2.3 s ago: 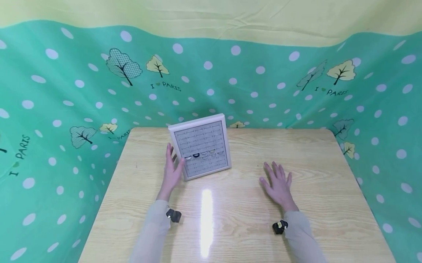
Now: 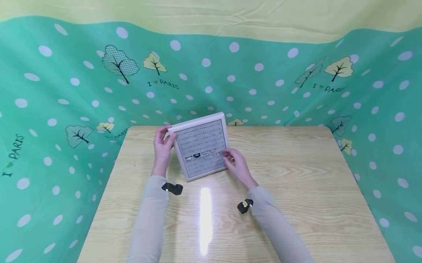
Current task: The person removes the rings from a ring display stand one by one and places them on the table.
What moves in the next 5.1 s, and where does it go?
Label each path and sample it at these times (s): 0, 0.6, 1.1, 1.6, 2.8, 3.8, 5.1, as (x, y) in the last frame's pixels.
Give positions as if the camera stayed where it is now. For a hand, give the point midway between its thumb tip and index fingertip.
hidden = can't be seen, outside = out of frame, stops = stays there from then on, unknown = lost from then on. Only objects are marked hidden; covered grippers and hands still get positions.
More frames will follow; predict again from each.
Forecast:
thin metal ring: (221, 153) (221, 153) (221, 153) (221, 153) (233, 161) (253, 161) hidden
right hand: (221, 155) (218, 154) (218, 155) (220, 155) (232, 162) (252, 162) (243, 161)

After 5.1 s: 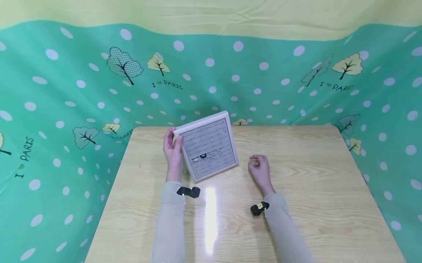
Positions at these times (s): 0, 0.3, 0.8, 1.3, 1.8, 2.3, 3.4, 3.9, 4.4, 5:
slim silver ring: (220, 155) (220, 155) (220, 155) (220, 155) (220, 155) (220, 155) (225, 161) (234, 163) (246, 161) (258, 160)
right hand: (248, 162) (242, 160) (229, 158) (219, 156) (218, 156) (218, 157) (223, 164) (232, 165) (245, 163) (257, 162)

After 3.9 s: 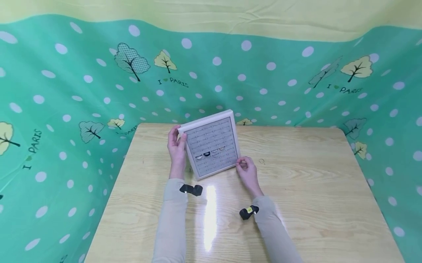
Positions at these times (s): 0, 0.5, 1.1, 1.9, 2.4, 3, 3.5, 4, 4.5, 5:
slim silver ring: (237, 162) (250, 161) (261, 161) (270, 162) stops
right hand: (235, 164) (248, 163) (261, 162) (269, 163) (269, 163) (269, 164) (268, 162) (251, 158) (238, 154) (223, 150)

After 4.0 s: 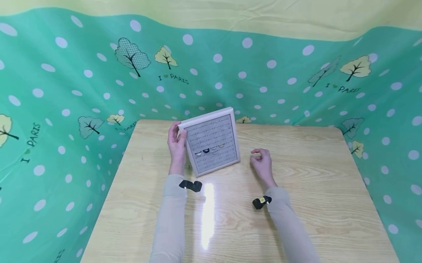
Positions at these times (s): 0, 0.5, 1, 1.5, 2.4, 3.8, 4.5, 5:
gold ring: (222, 145) (222, 145) (222, 145) (222, 147) (223, 149) (251, 162) (273, 162) (276, 161)
right hand: (250, 155) (237, 152) (223, 147) (219, 147) (221, 150) (251, 165) (273, 165) (276, 163)

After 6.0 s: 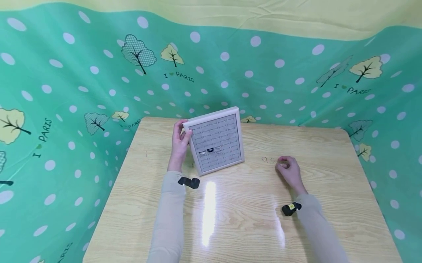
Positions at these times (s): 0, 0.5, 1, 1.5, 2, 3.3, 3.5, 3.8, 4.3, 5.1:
silver ring: (218, 148) (218, 148) (218, 148) (218, 148) (218, 148) (219, 149) (220, 150) (224, 152) (236, 154) (263, 159)
right hand: (277, 163) (262, 152) (246, 147) (230, 147) (217, 151) (217, 153) (219, 154) (221, 155) (234, 156) (263, 162)

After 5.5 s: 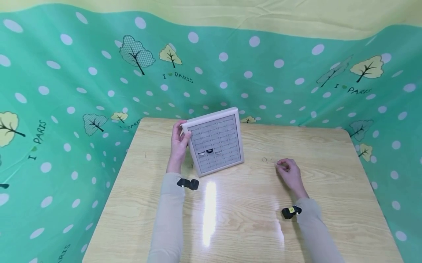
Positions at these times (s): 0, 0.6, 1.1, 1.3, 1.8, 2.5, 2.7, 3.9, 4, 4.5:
silver ring: (277, 164) (289, 164) stops
right hand: (277, 166) (289, 165) (291, 166) (291, 166) (283, 165) (255, 164) (249, 163) (220, 156) (219, 156) (216, 156)

